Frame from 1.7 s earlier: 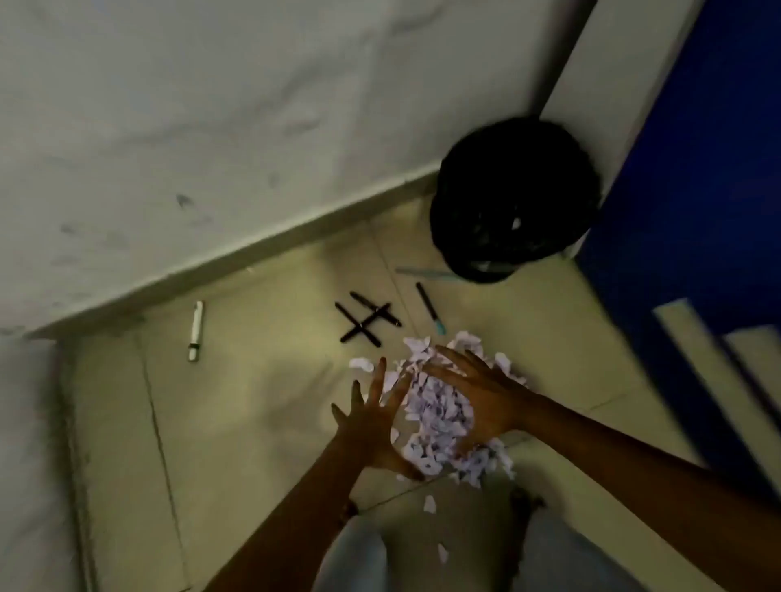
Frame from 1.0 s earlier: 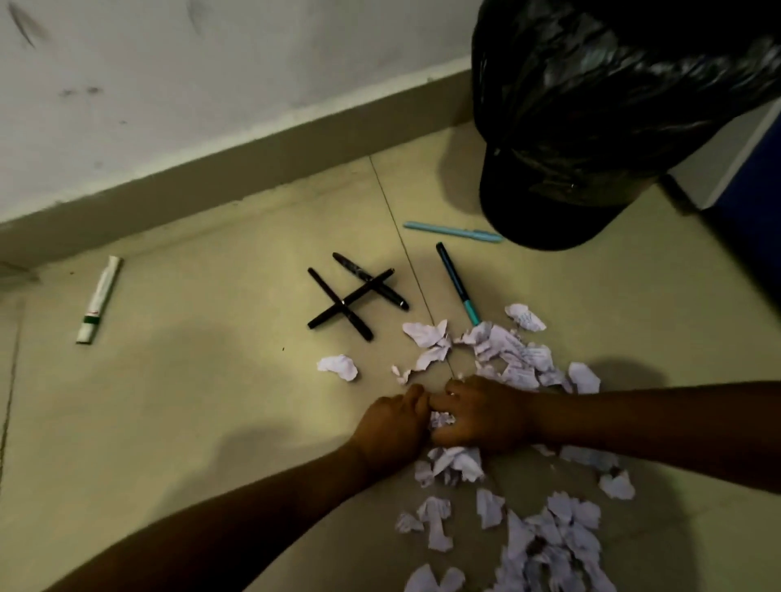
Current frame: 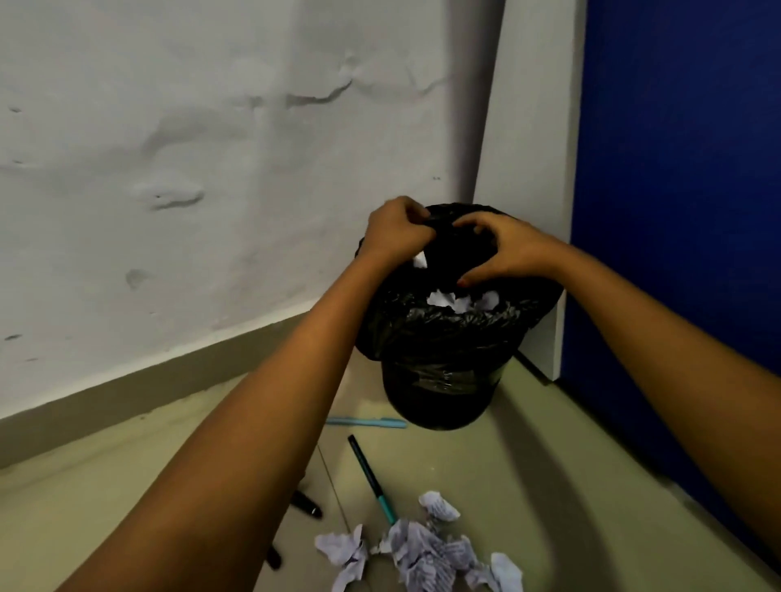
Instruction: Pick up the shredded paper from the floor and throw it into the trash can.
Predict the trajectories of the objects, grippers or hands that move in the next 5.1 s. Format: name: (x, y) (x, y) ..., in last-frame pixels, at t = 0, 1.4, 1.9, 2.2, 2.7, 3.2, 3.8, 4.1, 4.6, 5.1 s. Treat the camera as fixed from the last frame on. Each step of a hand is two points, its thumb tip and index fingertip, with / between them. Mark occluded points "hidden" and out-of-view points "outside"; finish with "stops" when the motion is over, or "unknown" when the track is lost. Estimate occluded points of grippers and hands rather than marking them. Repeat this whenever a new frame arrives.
bunch of shredded paper: (421, 555) outside outside outside outside outside outside outside outside (409, 241)
left hand: (431, 228)/(429, 215) outside outside outside outside outside outside/(375, 565) outside outside (418, 251)/(426, 247)
right hand: (464, 276)/(454, 229) outside/(305, 591) outside outside outside outside outside outside outside (427, 259)/(407, 229)

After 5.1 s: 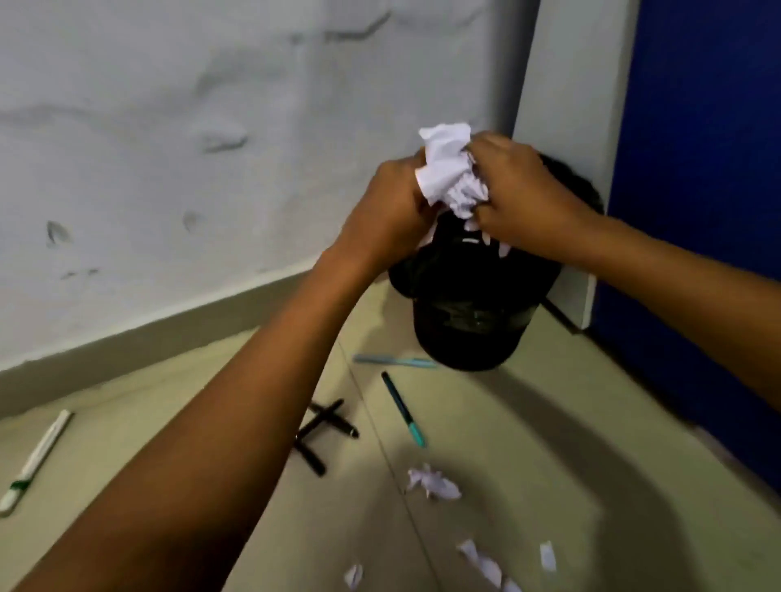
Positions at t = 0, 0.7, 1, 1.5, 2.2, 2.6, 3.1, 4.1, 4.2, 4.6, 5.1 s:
bunch of shredded paper: (449, 173) (471, 230) (471, 230) hidden hidden hidden hidden hidden hidden hidden hidden
small bunch of paper scraps: (458, 525) (458, 525) (458, 525) (458, 525) outside outside (407, 586) (454, 475) (473, 396) (481, 203) (493, 244)
left hand: (458, 181)/(466, 179) (451, 138)/(456, 137) (414, 134)/(440, 137) (425, 377)/(420, 358) outside/(425, 563) outside outside/(395, 580) (397, 468)/(395, 489) (404, 381)/(411, 414) (482, 159)/(449, 173) (426, 443)/(428, 385)
right hand: (466, 194)/(446, 163) (510, 203)/(508, 170) (512, 216)/(501, 194) (475, 405)/(457, 388) outside/(428, 582) outside (412, 568)/(406, 543) (443, 436)/(441, 470) (457, 370)/(458, 406) (483, 181)/(489, 189) (439, 396)/(421, 367)

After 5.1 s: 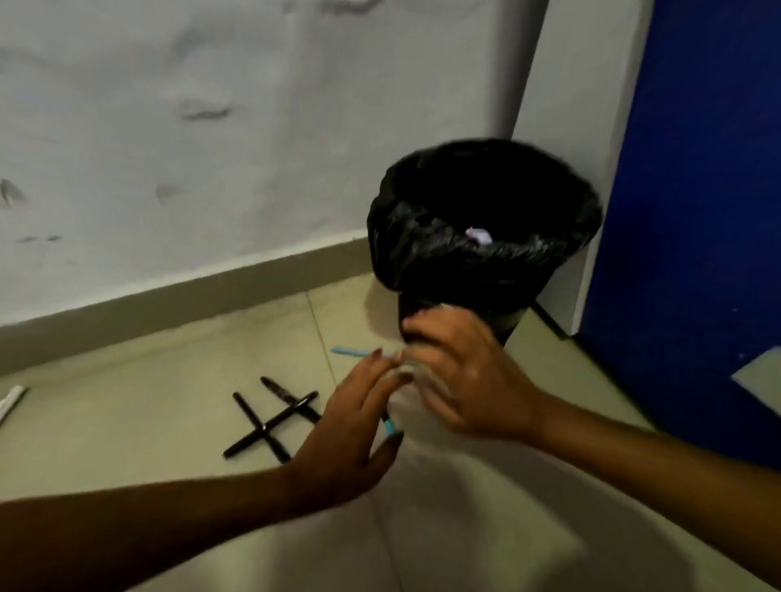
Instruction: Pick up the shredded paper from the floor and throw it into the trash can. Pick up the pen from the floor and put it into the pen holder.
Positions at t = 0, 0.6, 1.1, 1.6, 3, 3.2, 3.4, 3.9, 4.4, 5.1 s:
black mesh pen holder: hidden hidden hidden hidden (267, 519) (251, 509) (250, 518) stops
slim black pen: (261, 428) (261, 428) (261, 428) (261, 428) (261, 428) (261, 428) (261, 428) (261, 428) (261, 428) (167, 400)
glossy black pen: (271, 425) (271, 425) (271, 425) (271, 425) (271, 425) (282, 416) (290, 400) (181, 396) (216, 541) (216, 541)
black pen with grey markings: (292, 400) (292, 400) (292, 400) (292, 400) (292, 400) (292, 400) (292, 400) (264, 376) (281, 481) (281, 481)
dark pen with teal cap: (388, 424) (388, 424) (388, 424) (388, 424) (388, 424) (388, 424) (388, 424) (388, 424) (388, 424) (247, 406)
left hand: (400, 445)/(405, 384) (355, 557)/(363, 494) (330, 464)/(339, 417) unknown
right hand: (417, 396)/(399, 364) (429, 548)/(401, 506) (402, 514)/(384, 467) unknown

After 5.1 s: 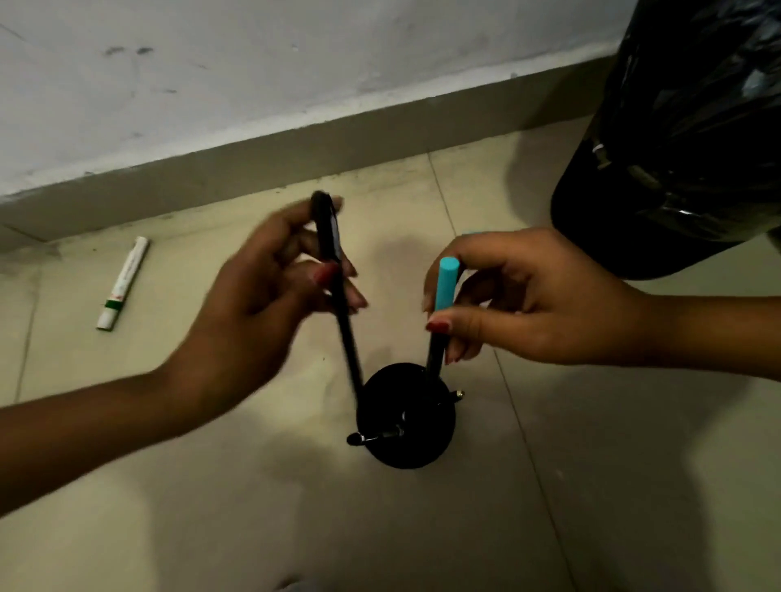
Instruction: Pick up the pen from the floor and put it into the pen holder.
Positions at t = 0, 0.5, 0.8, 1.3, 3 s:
black mesh pen holder: (405, 415) (405, 415) (405, 415) (405, 415) (475, 279)
slim black pen: (338, 293) (404, 356) (404, 356) (404, 356) hidden
dark pen with teal cap: (442, 315) (405, 376) stops
light blue pen: (520, 238) (520, 238) (468, 241) (388, 282) (492, 223)
white marker with green band: (123, 283) (123, 283) (132, 267) (236, 292) (496, 209)
left hand: (334, 260)/(346, 210) (322, 297)/(323, 272) (164, 305)/(123, 282) (244, 304)/(254, 293) (355, 391)/(368, 359)
right hand: (431, 332)/(419, 302) (503, 267)/(495, 239) (485, 249)/(482, 238) (407, 285)/(386, 286) (456, 282)/(455, 201)

